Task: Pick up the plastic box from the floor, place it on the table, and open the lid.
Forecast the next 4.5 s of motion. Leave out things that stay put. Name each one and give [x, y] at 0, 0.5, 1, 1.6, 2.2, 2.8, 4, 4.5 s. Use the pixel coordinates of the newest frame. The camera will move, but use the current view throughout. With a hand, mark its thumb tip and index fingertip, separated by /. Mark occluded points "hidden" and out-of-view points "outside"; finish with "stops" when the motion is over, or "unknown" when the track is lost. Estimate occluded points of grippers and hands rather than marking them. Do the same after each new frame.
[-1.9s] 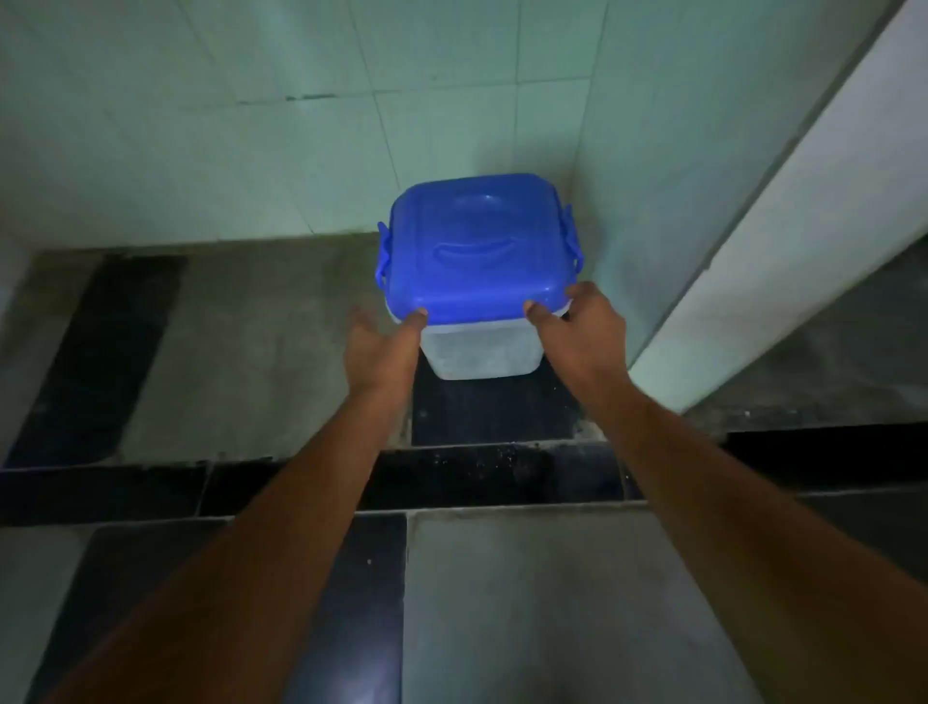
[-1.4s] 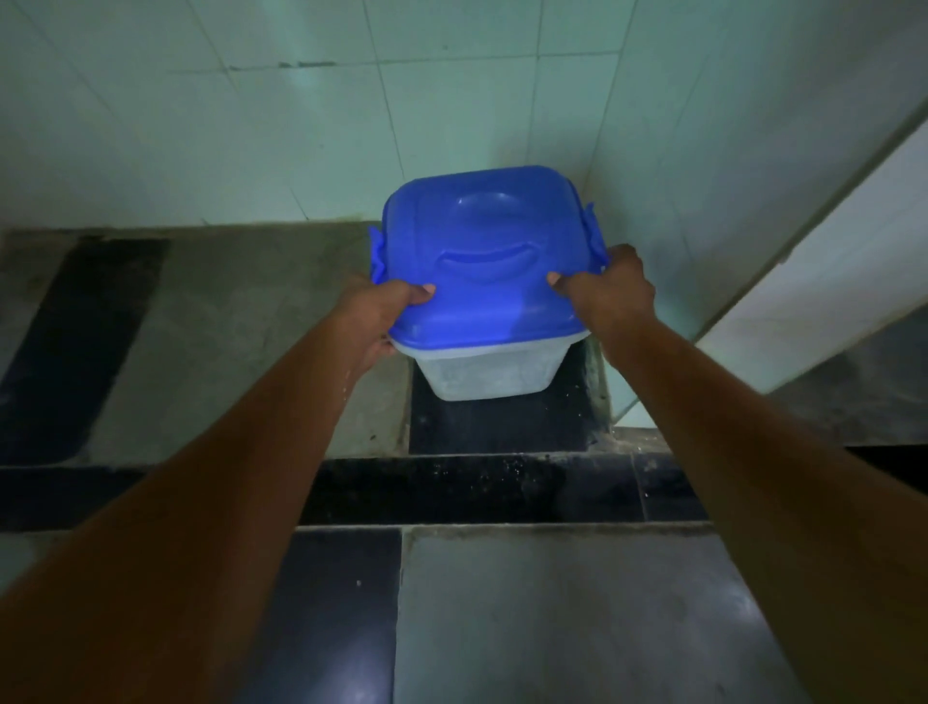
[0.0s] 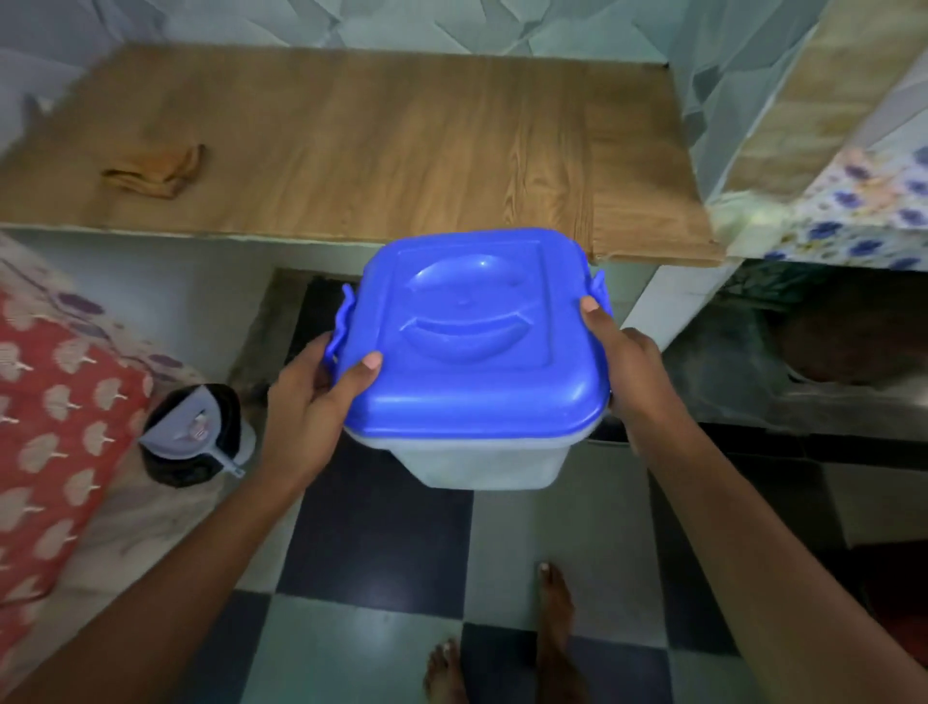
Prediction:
translucent plastic box: [478, 454] [439, 358] [455, 143] [460, 96] [459, 82] [446, 77] stops
blue plastic lid: [474, 331] [418, 157] outside outside outside outside outside outside
left hand: [374, 356]/[368, 355] [224, 140]/[238, 149] outside outside outside outside outside outside
right hand: [582, 302]/[575, 340] [608, 82]/[580, 193] outside outside outside outside outside outside

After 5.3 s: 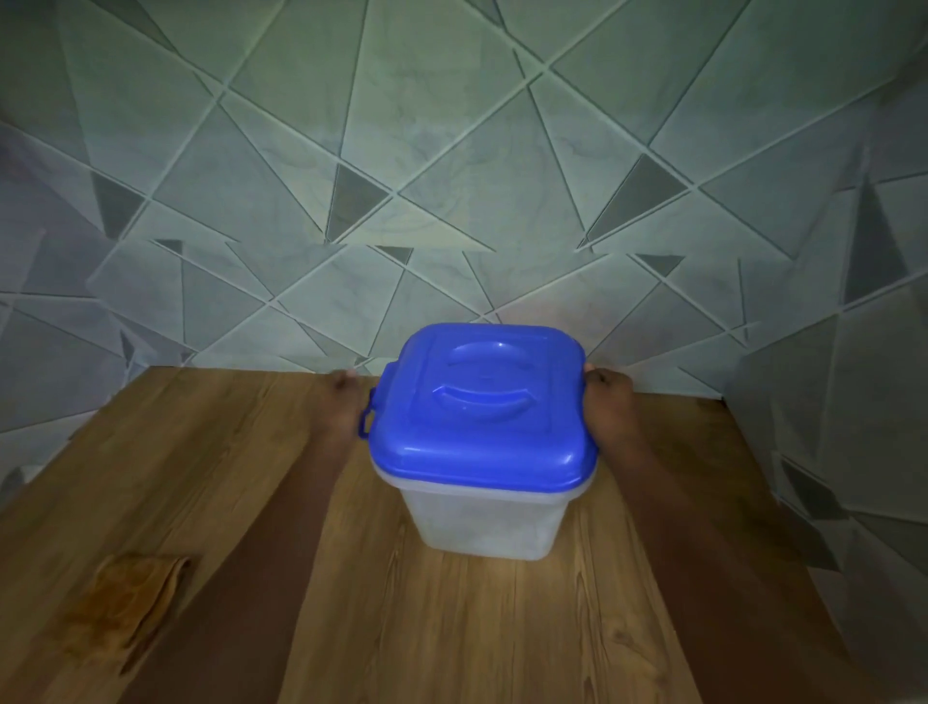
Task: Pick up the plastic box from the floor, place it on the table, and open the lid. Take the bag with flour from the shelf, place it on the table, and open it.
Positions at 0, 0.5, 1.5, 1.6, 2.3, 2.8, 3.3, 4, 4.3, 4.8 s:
blue plastic lid: [484, 402] [477, 393] [714, 396] [727, 413] [687, 515] [671, 515] [678, 497] [691, 519] [691, 519] hidden
left hand: [356, 376]/[372, 389] [406, 356]/[404, 363] [662, 345]/[624, 322] [676, 354]/[639, 323] [668, 448]/[639, 415] [662, 543]/[623, 486] [648, 560]/[624, 487] [506, 529]/[508, 504] [213, 499]/[215, 468] outside
right hand: [588, 369]/[579, 391] [564, 342]/[557, 380] [834, 418]/[829, 411] [836, 441]/[834, 435] [737, 536]/[733, 560] [726, 540]/[753, 537] [711, 544]/[761, 524] [579, 497]/[577, 483] [348, 453]/[341, 449] outside

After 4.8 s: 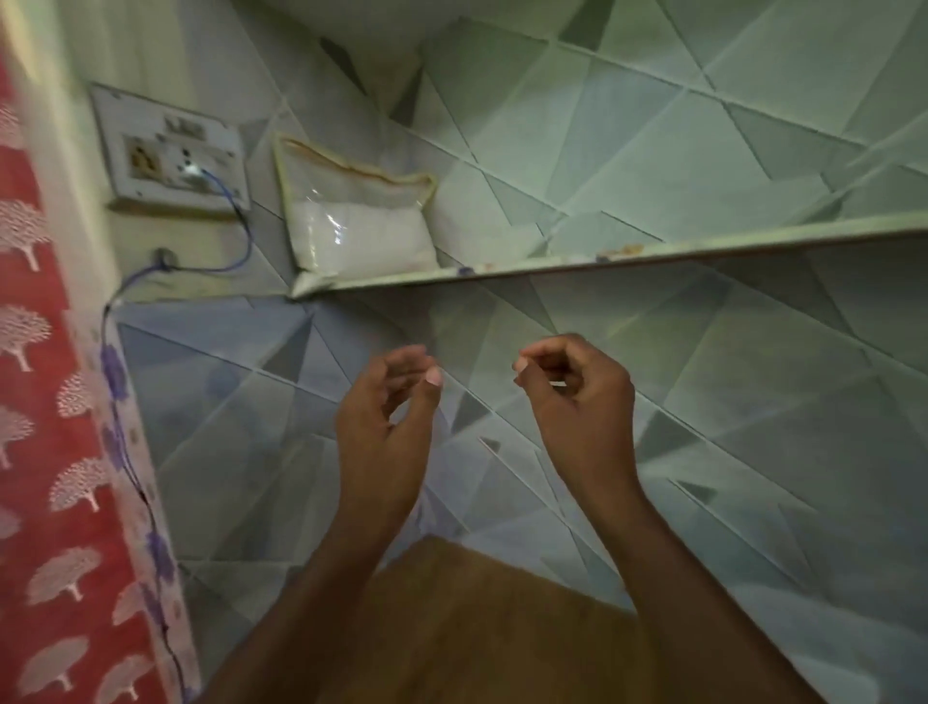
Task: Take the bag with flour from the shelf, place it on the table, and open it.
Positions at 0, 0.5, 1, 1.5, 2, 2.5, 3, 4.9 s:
clear zip bag of flour: [358, 218] [358, 218] [339, 218] [345, 217] [335, 203] [286, 211] [244, 220] [539, 595]
left hand: [432, 370]/[427, 355] [343, 270]/[327, 261] [330, 245]/[294, 234] [295, 211]/[300, 216] [271, 184]/[284, 191] [172, 193]/[186, 193] [98, 198]/[118, 200] [452, 575]/[460, 575]
right hand: [524, 361]/[521, 361] [387, 233]/[398, 230] [338, 224]/[355, 210] [345, 227]/[377, 214] [357, 192]/[385, 207] [370, 171]/[394, 206] [332, 172]/[322, 186] [633, 560]/[637, 568]

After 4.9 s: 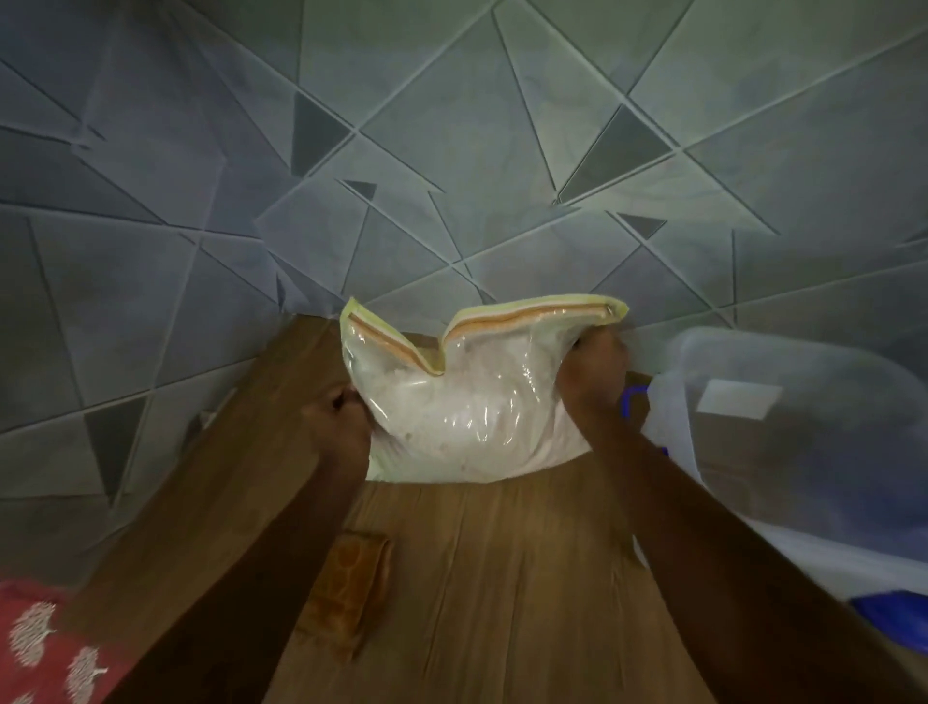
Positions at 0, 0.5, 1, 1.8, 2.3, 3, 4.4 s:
clear zip bag of flour: [471, 395] [468, 407] [462, 422] [463, 433] [459, 432] [470, 434] [460, 430]
right hand: [584, 333]/[583, 339] [575, 397]/[569, 403] [553, 402]/[549, 404] [567, 409]/[559, 412] [576, 375]/[568, 376] [598, 366]/[578, 365] [533, 360]/[528, 355]

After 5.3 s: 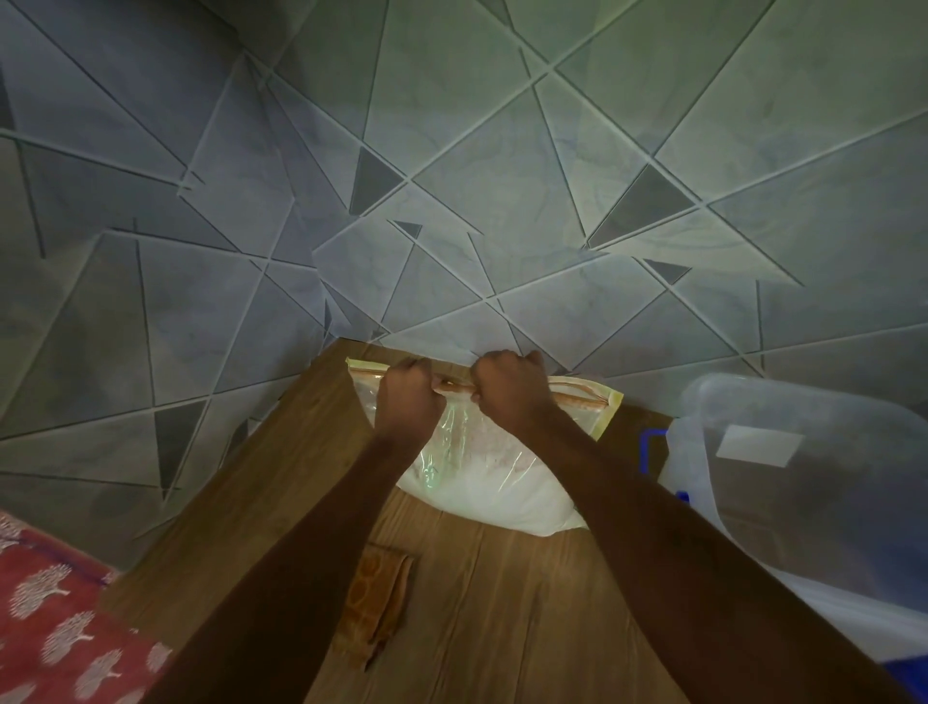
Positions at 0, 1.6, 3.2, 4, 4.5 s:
clear zip bag of flour: [486, 450] [467, 442] [484, 439] [436, 362] [498, 333]
left hand: [429, 394]/[429, 385] [388, 357]/[382, 354] [400, 447]/[437, 450] unknown
right hand: [477, 390]/[480, 377] [436, 402]/[449, 372] [472, 383]/[454, 355] [451, 254]/[430, 235] [551, 170]/[526, 166]

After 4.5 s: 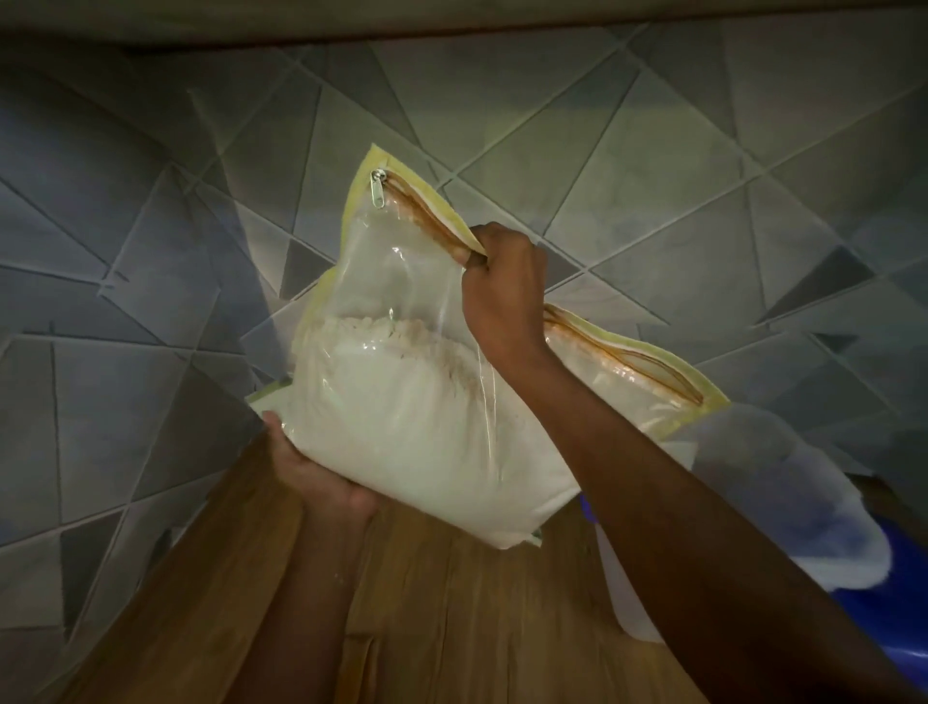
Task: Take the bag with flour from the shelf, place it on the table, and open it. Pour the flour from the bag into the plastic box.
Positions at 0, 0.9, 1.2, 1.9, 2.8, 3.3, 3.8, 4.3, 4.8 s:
clear zip bag of flour: [450, 385] [504, 364] [527, 363] [571, 365] [609, 356] [619, 353] [644, 355] [659, 361] [668, 356]
left hand: [277, 410]/[321, 376] [329, 305]/[349, 324] [356, 298]/[386, 305] [414, 268]/[426, 283] [474, 221]/[472, 246] [485, 214]/[485, 239] [517, 207]/[530, 231] [550, 201]/[564, 228] [565, 194]/[573, 224]
right hand: [477, 252]/[457, 250] [591, 252]/[626, 268] [617, 258]/[652, 281] [664, 268]/[660, 278] [720, 286]/[714, 285] [728, 287]/[727, 281] [743, 303]/[735, 300] [757, 323]/[755, 319] [766, 331]/[768, 322]

